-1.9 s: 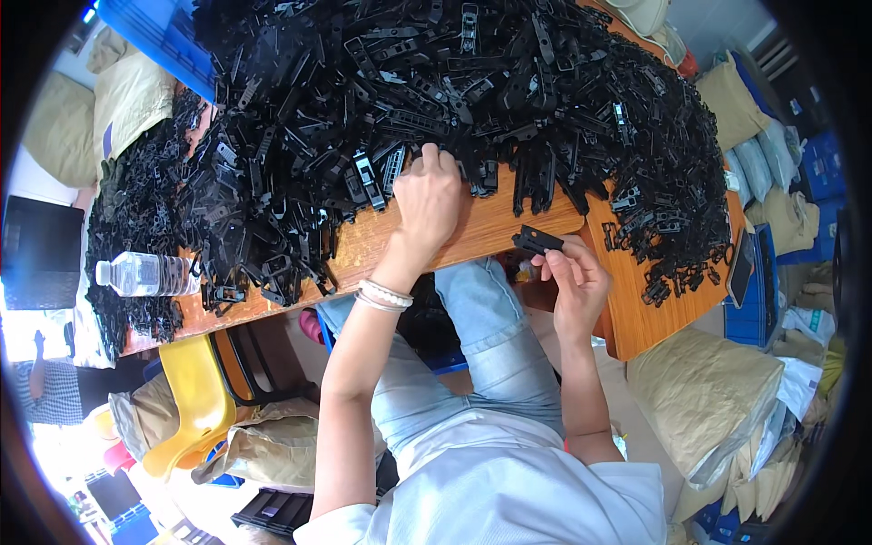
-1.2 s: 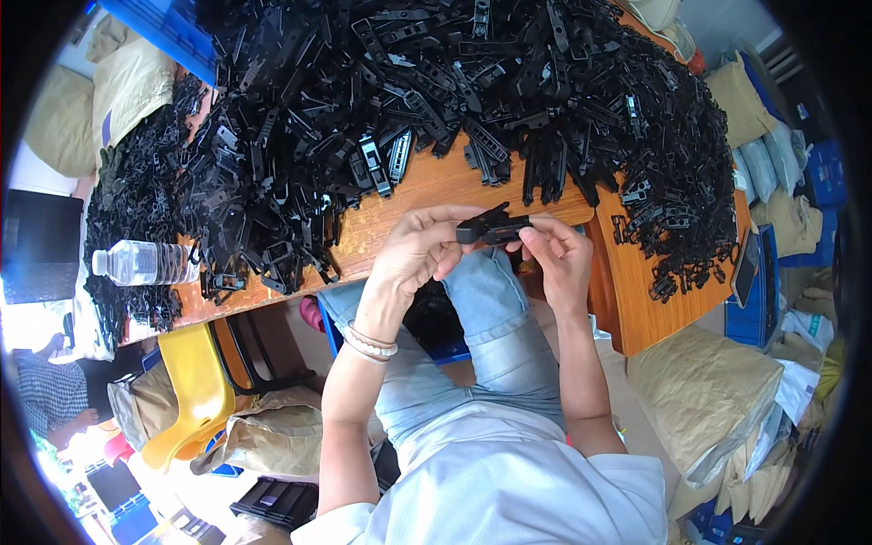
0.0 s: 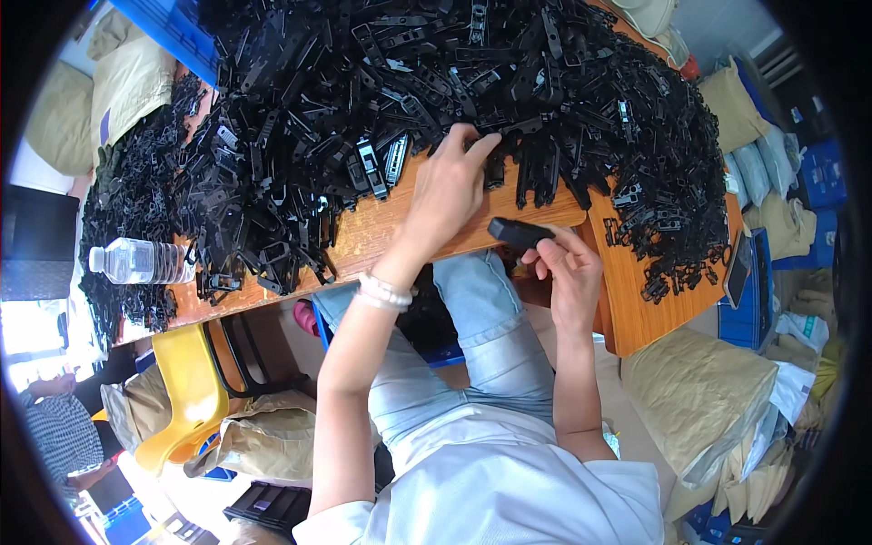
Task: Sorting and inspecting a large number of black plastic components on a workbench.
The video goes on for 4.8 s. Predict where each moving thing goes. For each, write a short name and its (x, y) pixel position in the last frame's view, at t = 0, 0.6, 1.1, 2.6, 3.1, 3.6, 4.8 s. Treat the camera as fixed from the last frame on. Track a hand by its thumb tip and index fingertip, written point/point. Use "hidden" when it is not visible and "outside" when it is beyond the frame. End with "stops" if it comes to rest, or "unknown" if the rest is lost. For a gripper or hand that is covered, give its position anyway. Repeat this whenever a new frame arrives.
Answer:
black plastic latch base: (531, 238) (513, 243) (496, 255) hidden hidden hidden hidden
black plastic cover: (510, 230) (488, 243) (470, 256) hidden hidden hidden hidden
long black plastic lever: hidden (474, 212) (482, 231) hidden hidden hidden hidden
black plastic latch frame: hidden hidden hidden (444, 190) (483, 278) (474, 263) (521, 206)
small black plastic clip: hidden hidden hidden (610, 227) (506, 274) (486, 279) hidden
left hand: (489, 163)/(495, 153) (473, 204)/(485, 195) (476, 272)/(474, 233) (442, 197)/(429, 189) (478, 279)/(491, 273) (469, 253)/(480, 248) (472, 162)/(472, 156)
right hand: (539, 240)/(532, 226) (522, 245)/(520, 222) (502, 254)/(507, 221) (619, 239)/(622, 234) (522, 269)/(520, 272) (489, 278)/(485, 262) (539, 214)/(537, 202)

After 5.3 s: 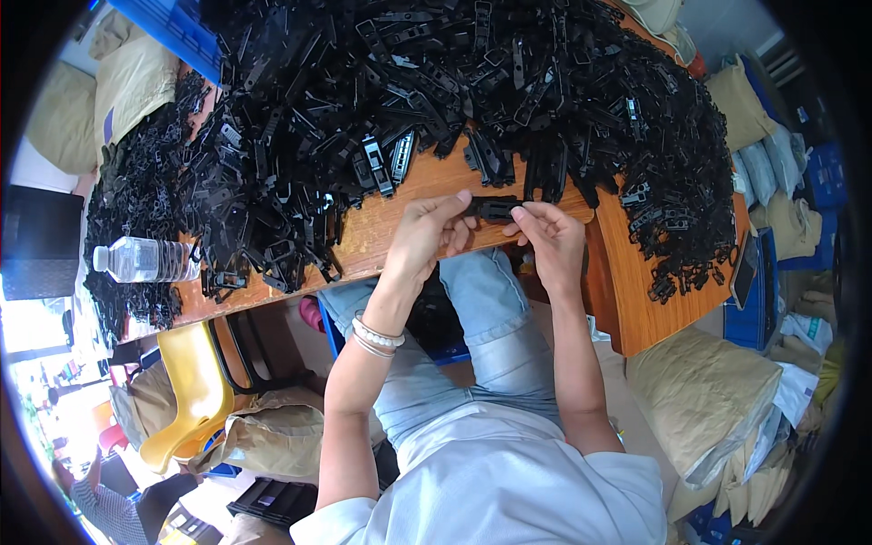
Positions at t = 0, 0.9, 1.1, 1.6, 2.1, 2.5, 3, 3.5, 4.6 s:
black plastic latch frame: (503, 210) (493, 243) (495, 241) (490, 259) (477, 265) hidden hidden hidden hidden
black plastic cover: (481, 207) (468, 238) (472, 235) (465, 263) (456, 268) (464, 279) hidden hidden hidden
long black plastic lever: (376, 163) (373, 154) (385, 173) (439, 228) (456, 245) (459, 270) hidden hidden hidden
left hand: (462, 190)/(472, 221) (385, 163)/(369, 171) (399, 179)/(383, 184) (441, 238)/(435, 215) (456, 283)/(460, 224) (469, 299)/(463, 256) (328, 238)/(309, 228) (333, 216)/(323, 223) (416, 229)/(400, 217)
right hand: (516, 210)/(512, 209) (500, 243)/(495, 226) (501, 241)/(497, 224) (497, 261)/(490, 241) (485, 274)/(481, 247) (489, 274)/(475, 246) (481, 289)/(467, 280) (640, 219)/(645, 208) (633, 251)/(631, 226)

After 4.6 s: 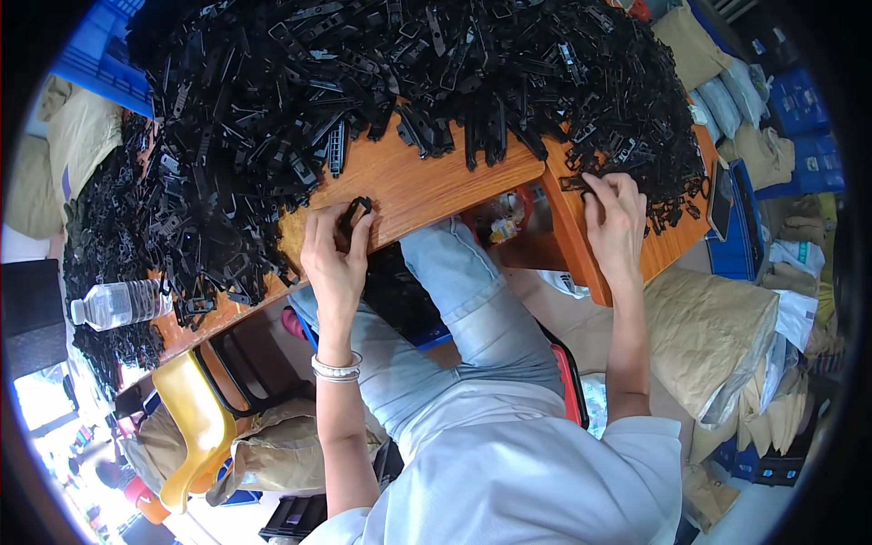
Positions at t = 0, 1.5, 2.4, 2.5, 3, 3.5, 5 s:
black plastic latch frame: (354, 215) (429, 238) (446, 264) (447, 268) (490, 214) (483, 211) (462, 215)
small black plastic clip: (574, 183) (477, 237) hidden hidden hidden hidden hidden
left hand: (365, 219)/(347, 210) (421, 245)/(439, 214) (430, 237)/(457, 261) (432, 239)/(455, 264) (337, 128)/(328, 121) (465, 75)/(449, 71) (459, 202)/(454, 219)
right hand: (596, 199)/(589, 173) (496, 254)/(490, 240) (479, 265)/(462, 254) (472, 272)/(457, 262) (510, 216)/(499, 216) (500, 213)/(491, 212) (476, 217)/(469, 196)

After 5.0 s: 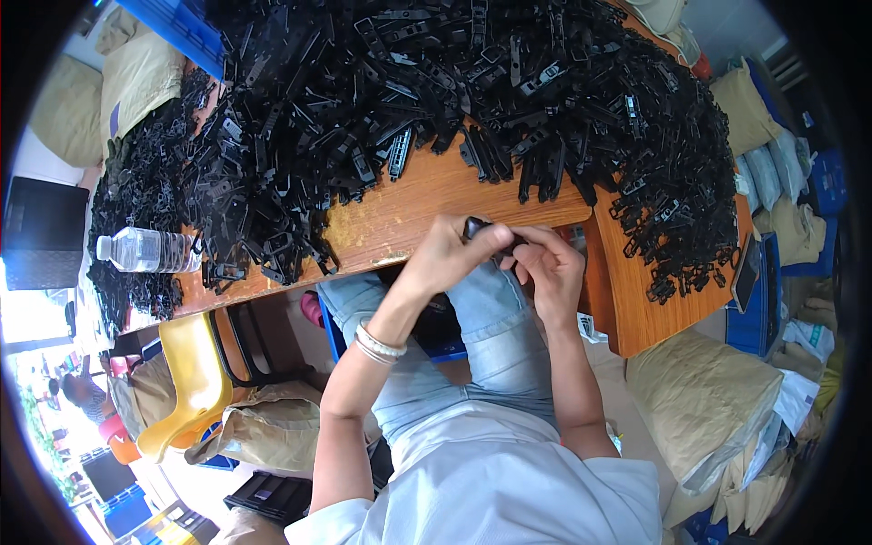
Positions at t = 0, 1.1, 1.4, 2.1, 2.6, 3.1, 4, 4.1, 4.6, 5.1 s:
black plastic latch frame: (507, 243) (502, 263) (476, 268) hidden hidden hidden hidden hidden hidden hidden
black plastic cover: (477, 229) (474, 264) (453, 274) hidden hidden hidden hidden hidden hidden hidden
long black plastic lever: hidden (478, 245) (462, 261) hidden hidden hidden hidden hidden hidden hidden
left hand: (507, 229)/(498, 244) (472, 278)/(477, 238) (459, 289)/(458, 251) (456, 230)/(442, 201) (455, 270)/(464, 208) (447, 272)/(454, 209) (434, 260)/(454, 229) (434, 265)/(454, 235) stops
right hand: (519, 247)/(516, 225) (502, 255)/(498, 225) (485, 270)/(472, 246) (541, 295)/(533, 291) (509, 304)/(510, 300) (494, 305)/(495, 290) (475, 241)/(475, 231) (470, 216)/(470, 207) (468, 173)/(468, 166) (487, 194)/(486, 189)

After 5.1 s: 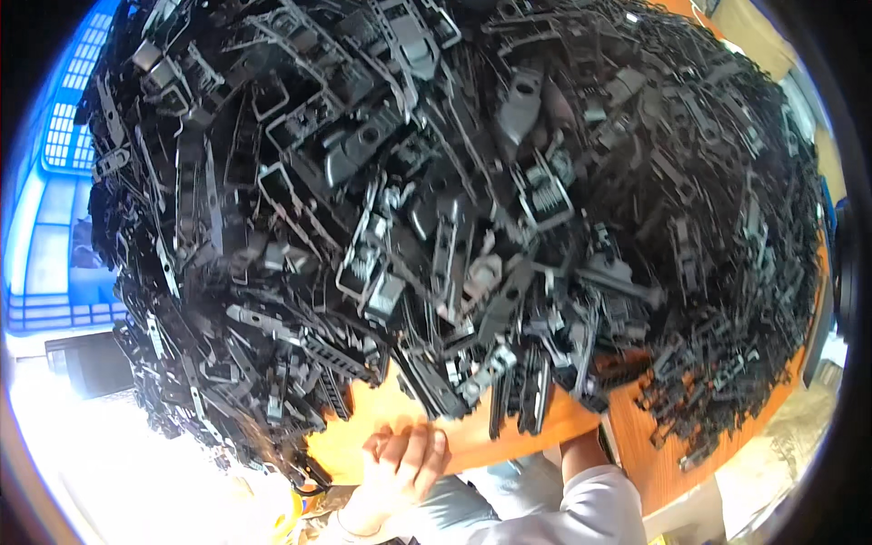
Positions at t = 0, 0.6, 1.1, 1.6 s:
tiny black plastic piece: hidden hidden (644, 490) (529, 443)
left hand: (431, 448)/(439, 435) (459, 430)/(440, 396) (442, 459)/(420, 445) (477, 475)/(459, 465)
right hand: (510, 253)/(509, 245) (559, 423)/(558, 414) (639, 497)/(640, 496) (543, 462)/(535, 449)

